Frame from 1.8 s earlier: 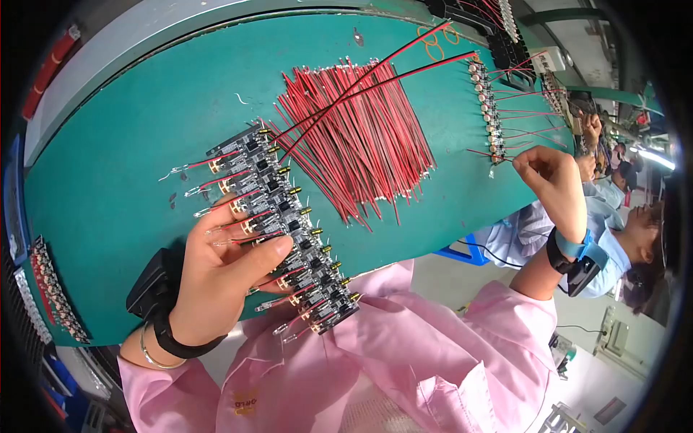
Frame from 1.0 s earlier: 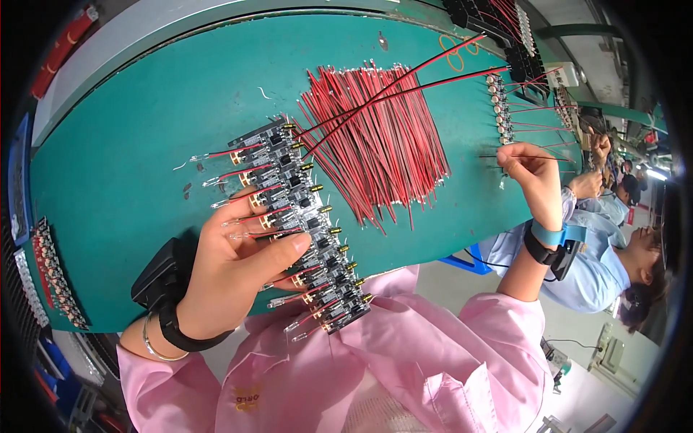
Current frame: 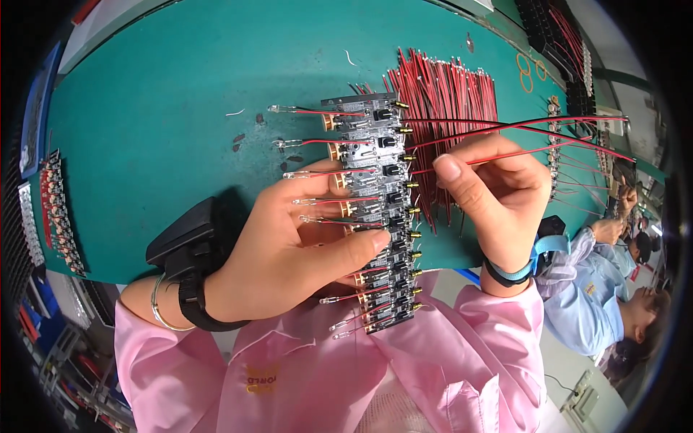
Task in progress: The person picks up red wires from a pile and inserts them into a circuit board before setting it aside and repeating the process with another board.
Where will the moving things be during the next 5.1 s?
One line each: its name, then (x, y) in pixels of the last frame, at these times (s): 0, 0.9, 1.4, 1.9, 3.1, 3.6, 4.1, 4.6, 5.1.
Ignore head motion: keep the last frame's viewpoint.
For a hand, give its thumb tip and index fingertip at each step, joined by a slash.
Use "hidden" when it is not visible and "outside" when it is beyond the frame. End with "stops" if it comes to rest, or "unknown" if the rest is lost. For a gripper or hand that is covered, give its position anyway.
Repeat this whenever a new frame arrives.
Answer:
long black circuit board strip: (377, 211) (380, 213) (381, 211) (381, 210) (379, 210) (371, 207) (373, 204) (384, 196) (386, 200)
red and black wire: (509, 155) (515, 158) (524, 178) (520, 222) (520, 188) (516, 146) (518, 144) (523, 133) (519, 129)
red and black wire: hidden hidden hidden hidden hidden hidden hidden (530, 175) (566, 192)
left hand: (385, 244)/(388, 201) (389, 240)/(389, 195) (391, 244)/(392, 202) (387, 240)/(389, 199) (385, 241)/(389, 196) (380, 229)/(383, 186) (380, 221)/(381, 183) (390, 218)/(390, 176) (387, 216)/(382, 173)
right hand: (439, 169)/(444, 159) (438, 170)/(446, 165) (432, 174)/(447, 174) (429, 170)/(452, 176) (422, 175)/(442, 176) (460, 138)/(471, 134) (472, 153)/(471, 150) (536, 206)/(529, 182) (548, 189)/(541, 187)

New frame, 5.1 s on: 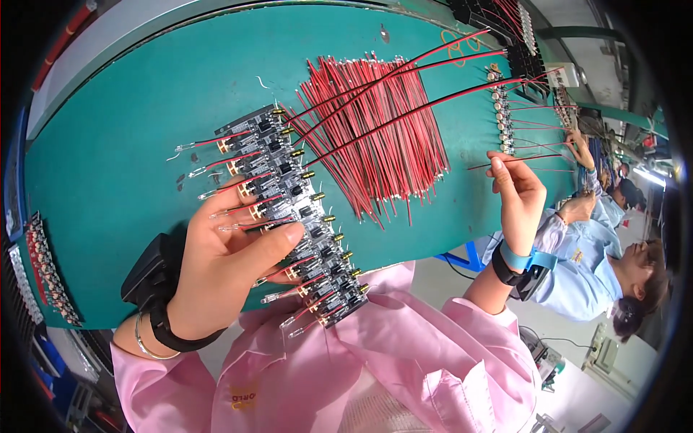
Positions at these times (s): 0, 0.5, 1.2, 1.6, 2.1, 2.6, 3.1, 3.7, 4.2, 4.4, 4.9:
red and black wire: (424, 106) (428, 120) (421, 134) (420, 131) (419, 132) (412, 129) (415, 127) (405, 112) (411, 117) (411, 115) (406, 110)
red and black wire: (519, 159) (527, 167) (438, 183) (440, 184) (442, 194) (444, 216) (438, 181) (423, 167) (427, 170) (427, 170) (422, 166)
right hand: (497, 161)/(491, 161) (475, 165)/(472, 167) (338, 195)/(347, 187) (334, 192)/(346, 186) (338, 195)/(347, 187) (335, 192)/(347, 190) (335, 198)/(349, 190) (367, 180)/(373, 173) (367, 180)/(375, 178) (377, 184)/(381, 174) (404, 178)/(407, 160)

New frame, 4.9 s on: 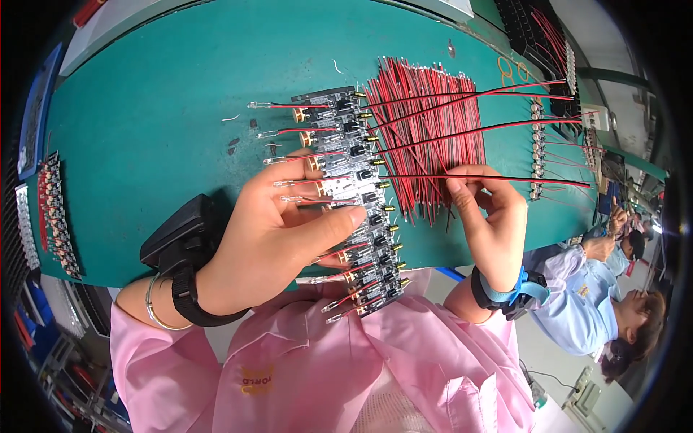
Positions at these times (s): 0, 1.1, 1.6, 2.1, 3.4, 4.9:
red and black wire: hidden (544, 197) (546, 196) (498, 215) (489, 231) (487, 247)
right hand: (453, 187)/(457, 171) (528, 189)/(524, 185) (512, 189)/(510, 192) (412, 205)/(422, 192) (401, 206)/(412, 206) (396, 203)/(409, 206)

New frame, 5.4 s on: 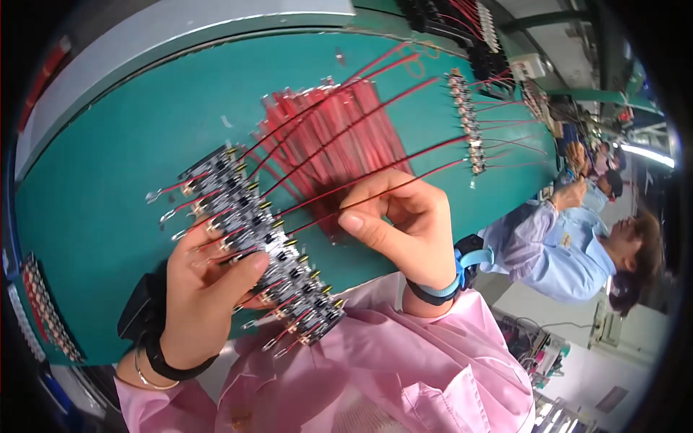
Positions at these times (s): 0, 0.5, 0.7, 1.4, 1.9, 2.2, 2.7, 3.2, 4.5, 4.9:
long black circuit board strip: (261, 241) (256, 245) (263, 244) (256, 246) (258, 252) (254, 254) (252, 253) hidden (253, 251) (254, 249)
red and black wire: (344, 130) (319, 122) (340, 122) (339, 118) (343, 127) (339, 131) (338, 132) hidden (343, 138) (346, 137)
red and black wire: (376, 171) (350, 159) (370, 155) (371, 157) (371, 168) (368, 174) (366, 176) hidden (371, 184) (372, 181)
red and black wire: (377, 195) (366, 189) (379, 186) (376, 191) (375, 200) (372, 204) (371, 207) hidden (372, 213) (373, 208)
red and black wire: hidden hidden hidden (429, 165) (399, 210) (399, 220) (400, 226) (403, 229) (418, 251) (416, 242)
left hand: (264, 262)/(256, 224) (252, 253)/(243, 219) (257, 250)/(246, 216) (257, 254)/(250, 219) (258, 259)/(254, 222) stops
right hand: (345, 227)/(351, 211) (401, 178)/(404, 167) (409, 177)/(408, 170) (424, 183)/(423, 173) (355, 237)/(366, 210) (328, 249)/(339, 224) (317, 256)/(321, 247) (316, 255)/(321, 247) (317, 256)/(325, 255) (316, 252)/(320, 247)

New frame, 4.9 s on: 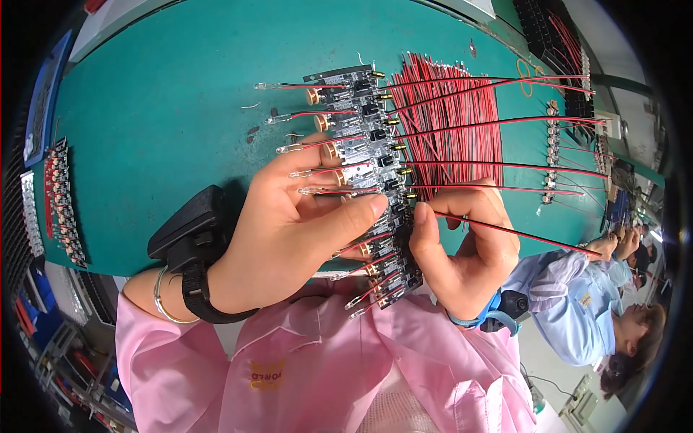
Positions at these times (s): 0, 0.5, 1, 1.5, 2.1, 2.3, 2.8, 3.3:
long black circuit board strip: (375, 185) (367, 182) (364, 183) (351, 184) (366, 185) (369, 179) stops
red and black wire: (505, 120) (489, 95) (487, 93) (436, 70) (470, 91) (488, 89) (494, 96) (496, 97)
red and black wire: (513, 165) (504, 139) (508, 138) (449, 114) (488, 134) (509, 133) (511, 142) (511, 142)
red and black wire: (506, 187) (497, 166) (504, 169) (463, 154) (487, 166) (502, 162) (505, 170) (504, 169)
red and black wire: (515, 232) (509, 181) (511, 180) (466, 157) (494, 177) (510, 174) (515, 183) (514, 183)
red and black wire: hidden hidden hidden (554, 202) (555, 227) (520, 226) (508, 225) (510, 239)
left hand: (378, 201)/(378, 163) (375, 191)/(370, 151) (369, 191)/(366, 152) (343, 186)/(344, 149) (356, 192)/(351, 150) (369, 186)/(364, 145) (372, 188)/(370, 147) (374, 189)/(372, 151)
right hand: (419, 212)/(432, 208) (461, 173)/(467, 166) (472, 178)/(478, 168) (547, 203)/(556, 199) (507, 216)/(510, 219) (437, 229)/(451, 222) (423, 224)/(443, 223) (427, 222)/(441, 221)

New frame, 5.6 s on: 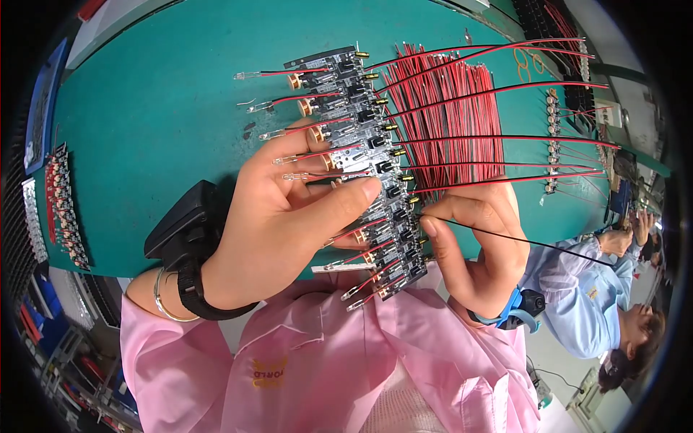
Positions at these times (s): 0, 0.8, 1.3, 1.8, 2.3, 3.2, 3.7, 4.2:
long black circuit board strip: hidden (369, 172) (368, 173) (369, 175) (373, 174) (365, 175) (359, 170) (327, 178)
red and black wire: hidden (504, 98) (504, 100) (503, 105) (506, 104) (499, 103) (485, 86) (453, 80)
red and black wire: hidden (517, 146) (517, 148) (514, 152) (517, 149) (511, 150) (502, 134) (471, 130)
red and black wire: hidden (510, 172) (510, 174) (507, 177) (510, 174) (504, 175) (495, 163) (463, 163)
red and black wire: hidden (516, 190) (514, 191) (513, 194) (516, 187) (508, 184) (500, 172) (473, 171)
red and black wire: (522, 240) (524, 243) (524, 249) (522, 261) (523, 268) (508, 197) (496, 198) (478, 197)
right hand: (431, 221)/(437, 211) (432, 221)/(438, 212) (433, 222)/(439, 210) (431, 226)/(437, 213) (436, 223)/(442, 210) (440, 222)/(448, 203) (491, 190)/(495, 183) (479, 171)/(487, 177)

